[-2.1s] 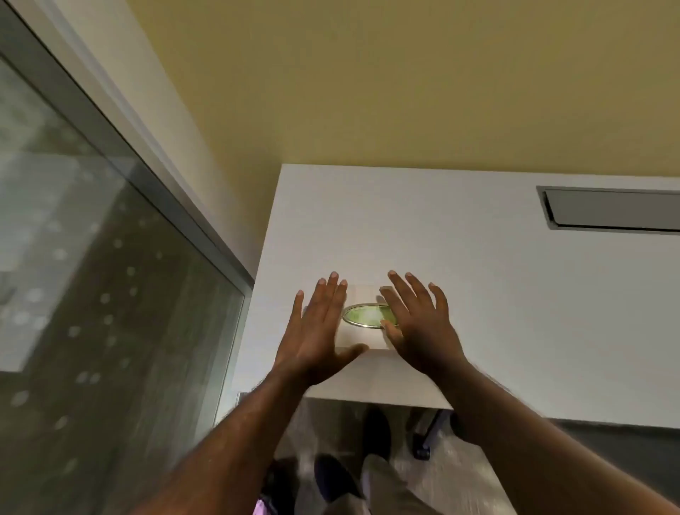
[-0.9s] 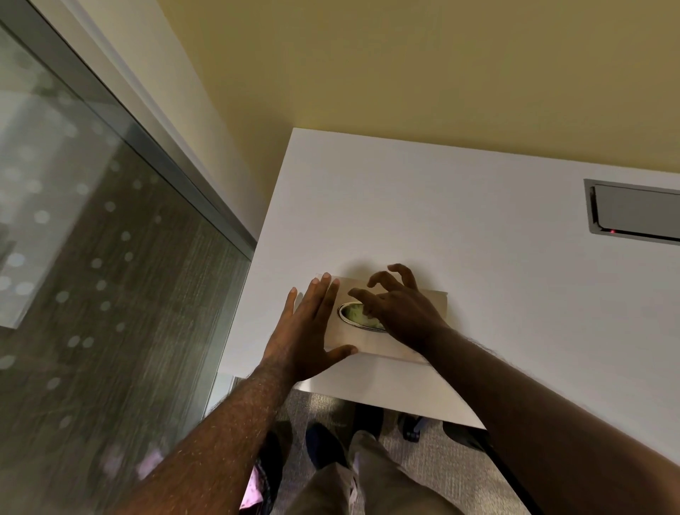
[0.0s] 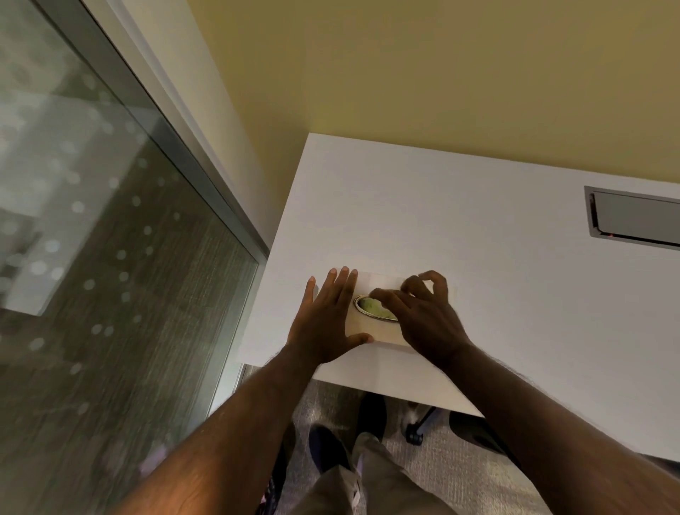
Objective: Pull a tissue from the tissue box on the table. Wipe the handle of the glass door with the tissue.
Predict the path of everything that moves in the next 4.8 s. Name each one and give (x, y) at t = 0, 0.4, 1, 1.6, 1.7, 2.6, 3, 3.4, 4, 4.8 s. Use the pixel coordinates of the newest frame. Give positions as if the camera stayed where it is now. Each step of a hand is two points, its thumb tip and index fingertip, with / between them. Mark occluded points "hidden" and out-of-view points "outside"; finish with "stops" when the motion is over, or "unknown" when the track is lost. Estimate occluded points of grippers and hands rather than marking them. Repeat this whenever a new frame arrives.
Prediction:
white tissue: hidden hidden (391, 336) (293, 412) (266, 439) outside hidden hidden hidden hidden
left hand: (374, 337)/(353, 278) (374, 331)/(351, 271) (375, 330)/(347, 270) (332, 380)/(300, 316) (309, 371)/(285, 324) outside unknown
right hand: (406, 307)/(381, 288) (432, 319)/(398, 292) (436, 311)/(420, 284) (313, 398)/(291, 364) (282, 427)/(263, 391) outside unknown

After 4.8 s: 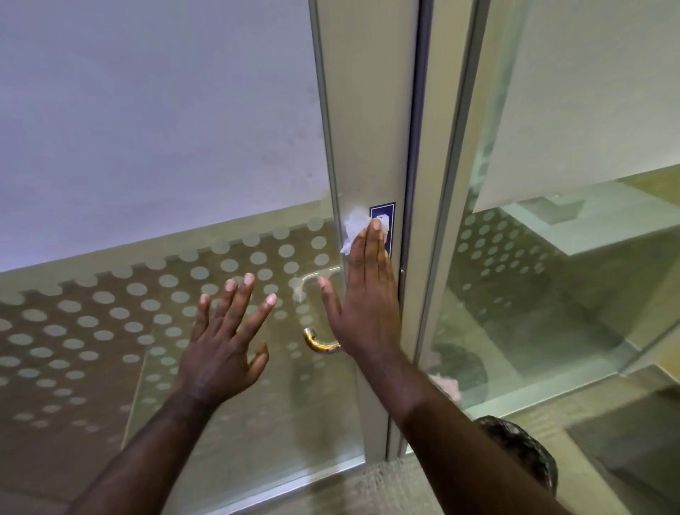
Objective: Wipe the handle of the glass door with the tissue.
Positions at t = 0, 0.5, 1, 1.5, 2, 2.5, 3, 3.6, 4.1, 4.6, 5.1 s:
white tissue: (359, 228) (359, 242) (357, 266) (353, 220) (357, 256) (339, 229) (398, 282) (376, 315) (379, 322) (370, 333) (352, 337)
left hand: (266, 343)/(271, 289) (275, 336)/(271, 287) (275, 336)/(271, 286) (276, 334)/(269, 286) (277, 335)/(267, 285) (282, 337)/(269, 285) (289, 333)/(268, 282) (291, 330)/(269, 282) stops
right hand: (326, 273)/(366, 228) (299, 295)/(356, 246) (294, 265)/(363, 256) (290, 254)/(352, 221) (300, 267)/(363, 250) (345, 261)/(342, 229) (415, 303)/(406, 278) (421, 334)/(378, 313) (397, 325)/(373, 316) (386, 337)/(367, 319) (363, 345)/(352, 331)

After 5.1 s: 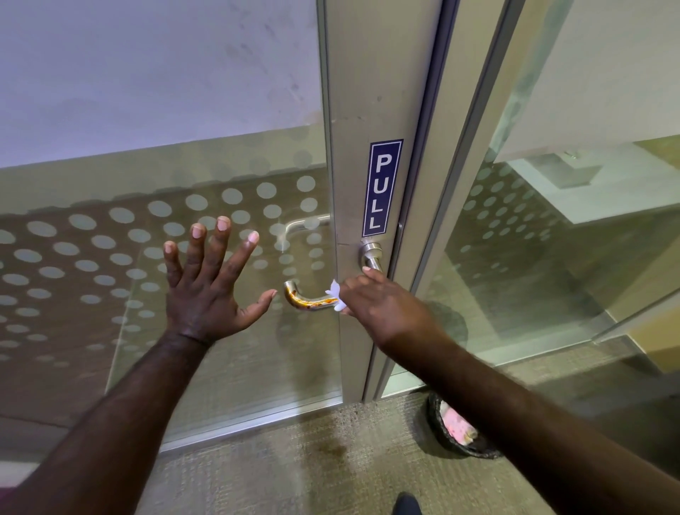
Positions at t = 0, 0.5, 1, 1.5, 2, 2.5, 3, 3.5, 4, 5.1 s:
white tissue: (337, 295) (309, 299) (288, 286) (306, 305) (324, 325) (340, 342) (384, 293) (369, 304) (295, 321) (262, 307)
left hand: (273, 280)/(246, 225) (274, 282)/(250, 228) (268, 281)/(250, 232) (241, 276)/(244, 239) (242, 280)/(240, 241) (246, 281)/(242, 242) (248, 281)/(244, 241) stops
right hand: (347, 305)/(337, 288) (330, 308)/(321, 287) (300, 312)/(298, 280) (277, 297)/(279, 295) (266, 326)/(271, 328) (342, 331)/(335, 338) (386, 289)/(390, 274) (376, 286)/(375, 283) (313, 307)/(300, 301) (271, 299)/(263, 297)

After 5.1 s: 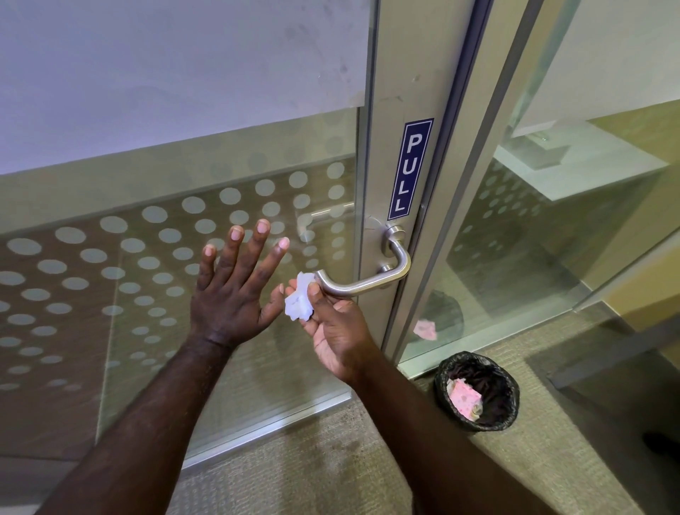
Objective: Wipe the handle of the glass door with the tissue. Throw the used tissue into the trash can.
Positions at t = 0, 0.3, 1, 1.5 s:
white tissue: (300, 297) (329, 351) (479, 344) (593, 337)
left hand: (284, 278)/(280, 233) (277, 278)/(278, 233) (387, 306)/(384, 250) (599, 343)/(595, 297)
right hand: (308, 287)/(299, 287) (328, 342)/(321, 340) (481, 336)/(479, 339) (589, 348)/(585, 331)

